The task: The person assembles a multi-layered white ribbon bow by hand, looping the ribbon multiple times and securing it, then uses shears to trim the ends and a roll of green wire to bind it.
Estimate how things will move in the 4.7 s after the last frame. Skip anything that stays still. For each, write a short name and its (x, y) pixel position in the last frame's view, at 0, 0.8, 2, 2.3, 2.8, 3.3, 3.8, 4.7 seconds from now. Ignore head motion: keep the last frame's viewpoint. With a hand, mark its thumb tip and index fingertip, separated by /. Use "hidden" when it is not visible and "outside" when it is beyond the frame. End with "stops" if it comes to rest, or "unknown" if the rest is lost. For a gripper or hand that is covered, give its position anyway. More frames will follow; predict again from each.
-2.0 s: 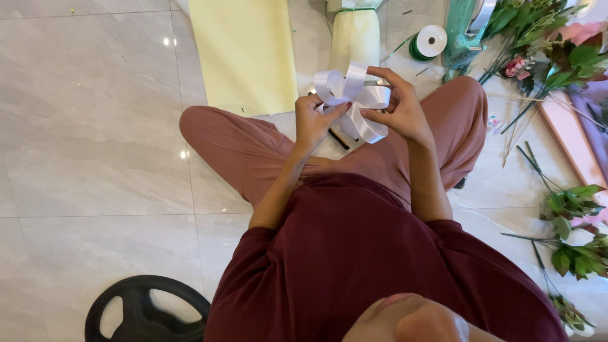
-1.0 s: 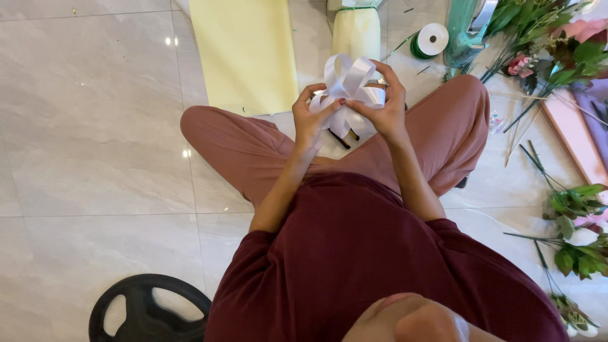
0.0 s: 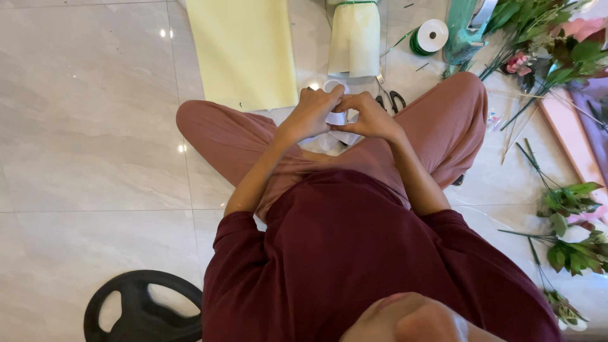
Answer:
white ribbon bow: (334, 121) (332, 90) (333, 91) (331, 90) (317, 88) (261, 101) (239, 93) (324, 109)
left hand: (326, 129)/(338, 105) (339, 104)/(326, 93) (340, 97)/(327, 94) (337, 97)/(326, 93) (317, 97)/(310, 92) (279, 116)/(275, 80) (246, 99)/(236, 73) (319, 120)/(312, 91)
right hand: (330, 130)/(333, 118) (332, 95)/(344, 96) (332, 98)/(340, 98) (336, 99)/(346, 100) (343, 98)/(342, 101) (315, 122)/(314, 80) (345, 141)/(342, 140) (327, 121)/(327, 95)

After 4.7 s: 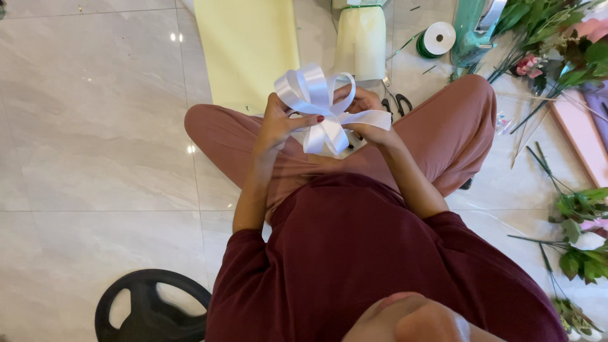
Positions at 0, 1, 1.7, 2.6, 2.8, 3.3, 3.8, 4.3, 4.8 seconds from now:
white ribbon bow: (328, 111) (326, 103) (328, 99) (331, 90) (332, 90) (334, 95) stops
left hand: (323, 121)/(316, 93) (322, 114)/(313, 101) (328, 109)/(318, 99) (331, 100)/(304, 70) (329, 100)/(305, 74) (333, 103)/(311, 76) (333, 102)/(312, 82) (318, 104)/(314, 94) (337, 101)/(324, 91)
right hand: (331, 123)/(331, 97) (337, 120)/(329, 105) (326, 107)/(328, 102) (329, 96)/(337, 91) (330, 99)/(337, 93) (329, 105)/(341, 106) (331, 103)/(343, 103) (332, 110)/(347, 112) (330, 106)/(344, 106)

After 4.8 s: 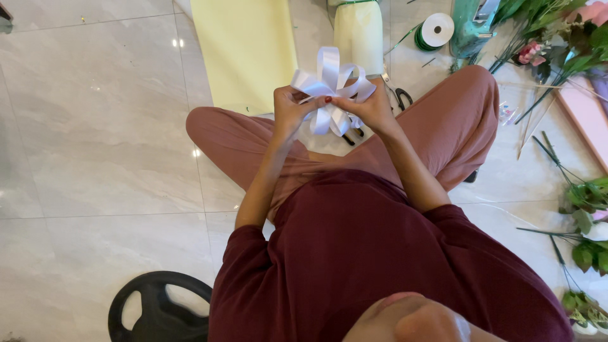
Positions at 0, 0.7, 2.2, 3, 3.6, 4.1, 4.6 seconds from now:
white ribbon bow: (332, 92) (333, 87) (319, 97) (289, 100) (303, 97) (291, 93) (284, 89)
black-handled shears: (398, 94) (398, 94) (398, 94) (398, 94) (391, 96) (390, 109) (316, 121)
left hand: (334, 97)/(321, 88) (329, 92)/(319, 95) (325, 98)/(308, 97) (292, 101)/(278, 99) (302, 98)/(291, 95) (295, 92)/(281, 90) (289, 89)/(275, 86)
right hand: (327, 103)/(341, 103) (330, 97)/(345, 92) (337, 78)/(340, 84) (345, 103)/(346, 107) (387, 101)/(398, 85) (380, 112)/(375, 111) (320, 118)/(301, 130)

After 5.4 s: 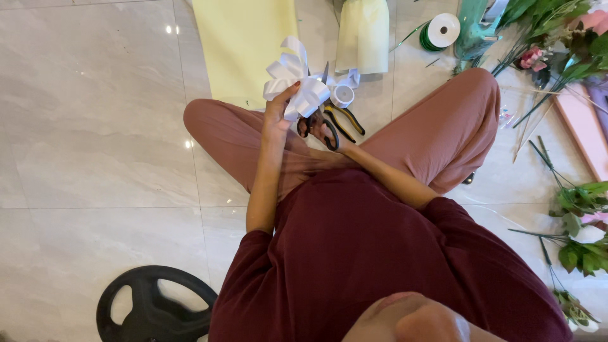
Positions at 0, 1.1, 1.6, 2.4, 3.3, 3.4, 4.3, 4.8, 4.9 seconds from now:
white ribbon bow: (296, 84) (295, 92) (282, 94) (275, 76) (280, 85) (286, 84) (294, 90) (310, 89) (310, 88)
black-handled shears: (317, 110) (315, 114) (320, 106) (350, 128) (356, 133) stops
left hand: (299, 78)/(296, 79) (303, 92)/(287, 95) (284, 92)/(270, 92) (280, 72)/(263, 77) (281, 85)/(271, 90) (286, 83)/(278, 83) (294, 89)/(286, 87) (305, 89)/(299, 90) (306, 90)/(298, 90)
right hand: (322, 122)/(303, 106) (310, 130)/(301, 128) (316, 120)/(310, 119) (364, 118)/(366, 119) (328, 77)/(329, 79) (331, 74)/(335, 77) (392, 85)/(397, 87) (372, 116)/(372, 107) (374, 129)/(364, 116)

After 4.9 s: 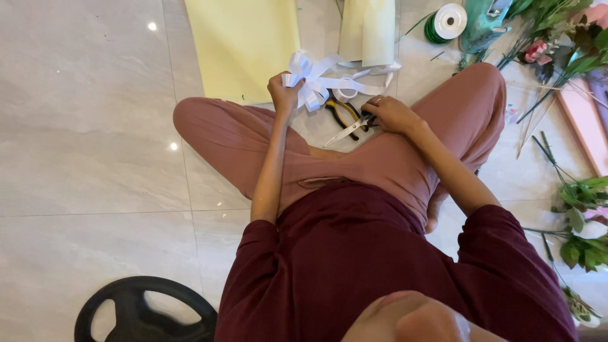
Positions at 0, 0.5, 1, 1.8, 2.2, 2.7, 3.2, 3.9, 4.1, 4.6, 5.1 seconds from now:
white ribbon bow: (308, 80) (300, 77) (296, 76) (299, 78) stops
black-handled shears: (360, 123) (387, 102) (334, 106) (336, 91) stops
left hand: (304, 81)/(295, 81) (296, 79)/(286, 76) (295, 78)/(284, 75) (295, 79)/(284, 78) stops
right hand: (373, 121)/(364, 107) (391, 126)/(389, 103) (331, 103)/(319, 117) (335, 94)/(328, 110) (337, 93)/(327, 109) (340, 94)/(329, 111) stops

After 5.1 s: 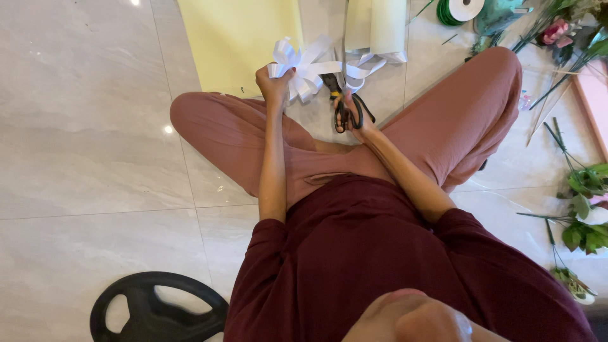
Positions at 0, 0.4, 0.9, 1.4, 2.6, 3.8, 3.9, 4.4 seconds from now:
white ribbon bow: (297, 68) (297, 69) (297, 69) (297, 70) (295, 76) (281, 93) (281, 93) (278, 106)
black-handled shears: (345, 89) (346, 90) (345, 92) (346, 91) (342, 93) (343, 100) (344, 99) (340, 115)
left hand: (296, 70)/(284, 69) (295, 71)/(284, 72) (294, 70)/(283, 72) (296, 71)/(284, 74) (299, 73)/(292, 64) (288, 89)/(273, 78) (288, 91)/(274, 77) (280, 107)/(275, 102)
right hand: (348, 87)/(334, 106) (348, 88)/(336, 105) (347, 91)/(339, 111) (349, 88)/(337, 105) (344, 109)/(328, 106) (354, 123)/(326, 115) (354, 123)/(327, 116) (352, 144)/(332, 141)

